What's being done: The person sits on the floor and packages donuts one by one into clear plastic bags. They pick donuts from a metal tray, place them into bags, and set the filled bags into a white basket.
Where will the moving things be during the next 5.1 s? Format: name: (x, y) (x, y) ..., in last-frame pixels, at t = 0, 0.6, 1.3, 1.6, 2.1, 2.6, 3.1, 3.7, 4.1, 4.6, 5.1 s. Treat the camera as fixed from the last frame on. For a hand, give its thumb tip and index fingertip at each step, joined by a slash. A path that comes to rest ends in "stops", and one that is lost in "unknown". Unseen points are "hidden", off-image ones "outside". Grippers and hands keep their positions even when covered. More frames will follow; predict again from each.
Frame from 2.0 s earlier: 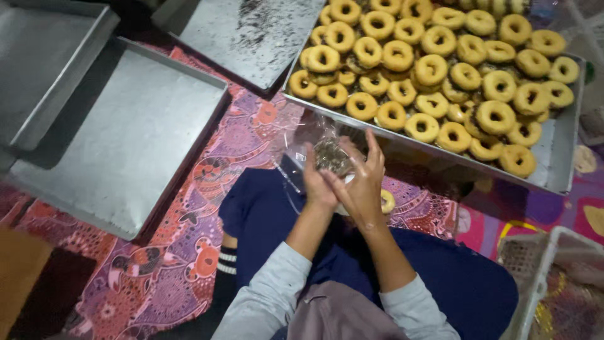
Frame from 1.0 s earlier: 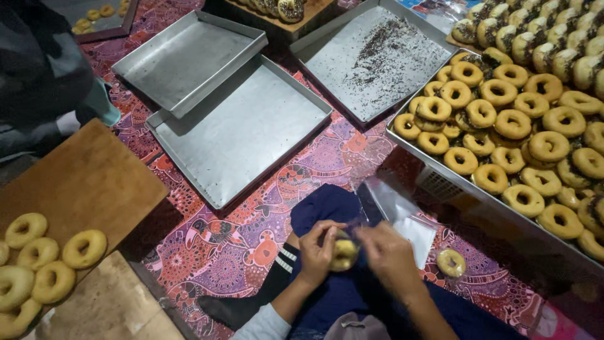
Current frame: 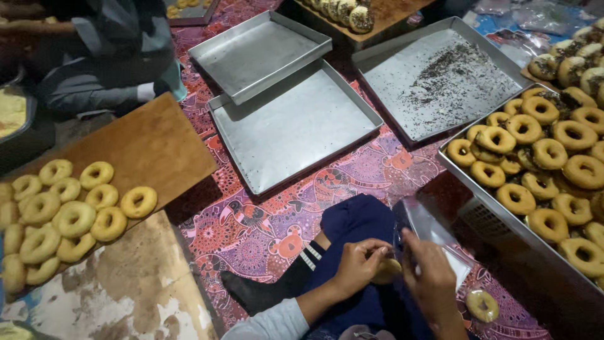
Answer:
chocolate sprinkle donut: (385, 270) (390, 269) (354, 270) (344, 273) (356, 285) (367, 236) (410, 290) (457, 313) (484, 307) outside outside
clear plastic bag: (388, 264) (394, 261) (356, 268) (349, 271) (358, 280) (367, 237) (409, 288) (457, 315) (486, 312) outside outside
donut in clear wrapper: (482, 306) (482, 306) (482, 306) (482, 306) (482, 306) (482, 306) (482, 306) (501, 316) (515, 323) outside outside
left hand: (383, 250)/(389, 247) (392, 258)/(395, 254) (353, 233)/(358, 228) (351, 241)/(350, 232) (345, 257)/(347, 259) (340, 240)/(338, 245) (400, 279)/(397, 268) (456, 313)/(446, 294) (481, 302)/(484, 298) outside/(532, 329) outside/(508, 339)
right hand: (398, 256)/(398, 232) (398, 261)/(399, 235) (381, 260)/(377, 246) (362, 263)/(360, 258) (404, 259)/(391, 252) (388, 251)/(383, 255) (424, 286)/(417, 283) (464, 330)/(462, 326) outside/(519, 333) outside outside

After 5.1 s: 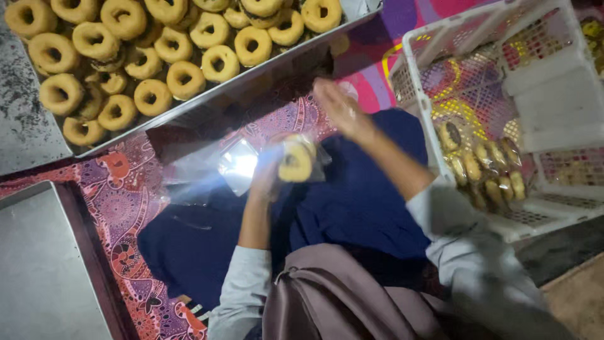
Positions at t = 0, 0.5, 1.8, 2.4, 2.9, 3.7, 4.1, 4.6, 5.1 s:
chocolate sprinkle donut: (294, 162) (411, 153) hidden hidden hidden hidden hidden hidden hidden
clear plastic bag: (300, 162) (407, 153) hidden hidden hidden hidden hidden hidden hidden
donut in clear wrapper: (302, 149) (425, 159) hidden hidden hidden hidden hidden hidden hidden
stack of plastic bags: (239, 165) (239, 165) (227, 171) (226, 179) (227, 163) (206, 173) stops
empty clear plastic sleeve: (189, 179) (189, 179) (181, 173) (192, 194) (178, 193) (129, 227) (86, 241) (79, 221) (79, 221)
left hand: (287, 149)/(291, 137) (330, 130)/(348, 130) (209, 179)/(205, 172) (196, 188)/(193, 193) (176, 198)/(172, 189) (103, 224)/(104, 221) (66, 247)/(54, 255) (176, 206)/(174, 202) (168, 195)/(166, 194)
right hand: (314, 105)/(312, 91) (418, 159)/(416, 129) (236, 155)/(239, 154) (228, 162)/(227, 162) (241, 151)/(243, 143) (191, 175)/(199, 176) (203, 172)/(210, 175) (262, 126)/(255, 107) (181, 192)/(174, 184)

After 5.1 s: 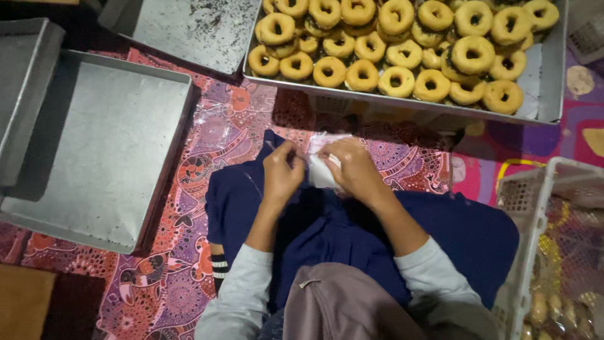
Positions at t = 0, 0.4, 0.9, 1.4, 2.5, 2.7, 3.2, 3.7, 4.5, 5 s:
chocolate sprinkle donut: (473, 55) (473, 55) (474, 44) (336, 130) (258, 224) (264, 229) (260, 210) (276, 215) (283, 193) (367, 163)
clear plastic bag: (311, 161) (348, 125) (328, 111) (329, 117) (253, 213) (258, 223) (251, 200) (274, 209) (285, 193) (366, 164)
left hand: (300, 156)/(299, 154) (343, 150)/(328, 124) (301, 100)/(317, 105) (287, 114)/(309, 100) (249, 199)/(252, 198) (257, 204)/(262, 202) (248, 202)/(256, 195) (249, 204)/(257, 203) (266, 208)/(265, 215) (344, 166)/(340, 167)
right hand: (324, 161)/(323, 152) (338, 153)/(343, 121) (453, 54)/(494, 28) (328, 154)/(356, 121) (261, 217)/(261, 211) (263, 217)/(252, 203) (295, 200)/(292, 171) (287, 187)/(273, 193) (312, 185)/(308, 184) (371, 163)/(370, 161)

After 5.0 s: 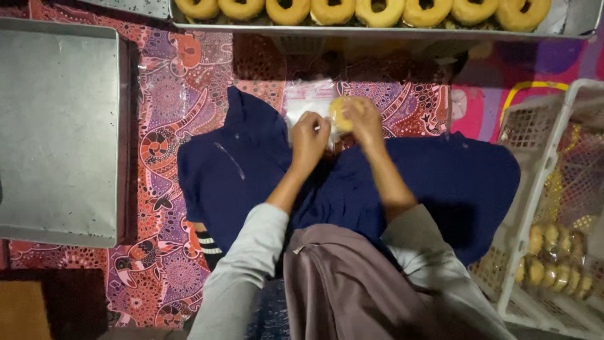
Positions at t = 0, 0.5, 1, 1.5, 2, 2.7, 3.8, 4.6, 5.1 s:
chocolate sprinkle donut: (344, 113) (376, 110) stops
clear plastic bag: (344, 113) (377, 112) stops
chocolate sprinkle donut: outside outside outside outside outside outside outside (357, 68) (284, 81)
clear plastic bag: hidden (325, 102) (310, 111) (315, 102) (339, 98) (366, 92) (350, 52) (297, 32) (271, 69)
left hand: (319, 117)/(315, 119) (307, 110)/(308, 106) (289, 109)/(277, 103) (299, 93)/(298, 91) (321, 88)/(321, 83) (347, 106)/(347, 98) (342, 86)/(309, 44) (273, 27)/(267, 14) (272, 79)/(308, 52)
right hand: (352, 106)/(352, 102) (346, 92)/(350, 82) (326, 114)/(333, 100) (318, 94)/(314, 85) (354, 83)/(360, 59) (369, 86)/(371, 62) (346, 95)/(369, 44) (366, 87)/(379, 43) (293, 107)/(300, 60)

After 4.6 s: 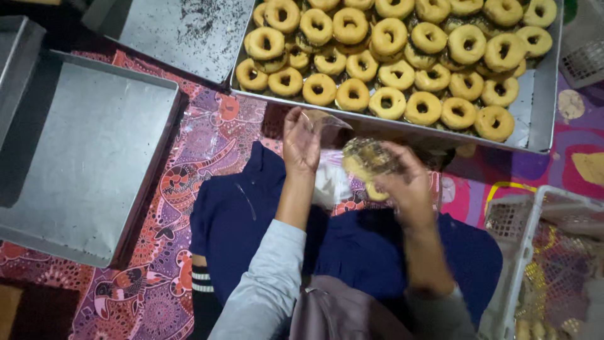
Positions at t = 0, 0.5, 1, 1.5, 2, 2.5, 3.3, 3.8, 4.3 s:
chocolate sprinkle donut: (366, 159) (308, 163) (279, 173) (241, 247) (227, 269) (235, 245) (254, 234) (382, 192) (383, 192)
clear plastic bag: (321, 127) (298, 153) (282, 168) (248, 236) (231, 263) (237, 241) (258, 233) (382, 193) (384, 195)
left hand: (303, 122)/(299, 112) (298, 158)/(327, 142) (310, 194)/(303, 185) (235, 243)/(237, 236) (231, 244)/(229, 235) (225, 249)/(207, 237) (242, 241)/(243, 248) (318, 178)/(319, 167) (317, 181)/(317, 180)
right hand: (371, 172)/(382, 143) (312, 180)/(323, 147) (299, 180)/(300, 151) (258, 237)/(261, 225) (235, 251)/(216, 237) (258, 245)/(252, 221) (288, 220)/(287, 220) (393, 180)/(402, 175) (351, 165)/(354, 162)

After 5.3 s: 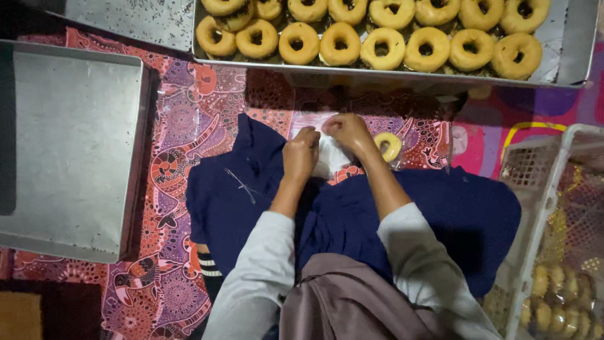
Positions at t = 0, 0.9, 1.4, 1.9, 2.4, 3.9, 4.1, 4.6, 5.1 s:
chocolate sprinkle donut: (382, 48) (382, 48) (379, 59) (300, 115) (234, 169) (242, 211) (238, 206) (381, 136) (388, 138)
clear plastic bag: (323, 142) (321, 124) (288, 103) (288, 113) (234, 162) (242, 207) (238, 204) (381, 137) (389, 138)
left hand: (318, 140)/(316, 133) (302, 109)/(291, 88) (258, 100)/(272, 87) (240, 104)/(273, 78) (225, 184)/(224, 177) (213, 213)/(221, 213) (216, 214)/(223, 222) (366, 129)/(358, 127) (387, 149)/(380, 145)
right hand: (324, 129)/(330, 120) (319, 138)/(318, 119) (363, 73)/(403, 31) (285, 134)/(309, 92) (254, 182)/(254, 145) (257, 189)/(249, 191) (264, 190)/(269, 192) (395, 130)/(400, 127) (394, 143)/(395, 132)

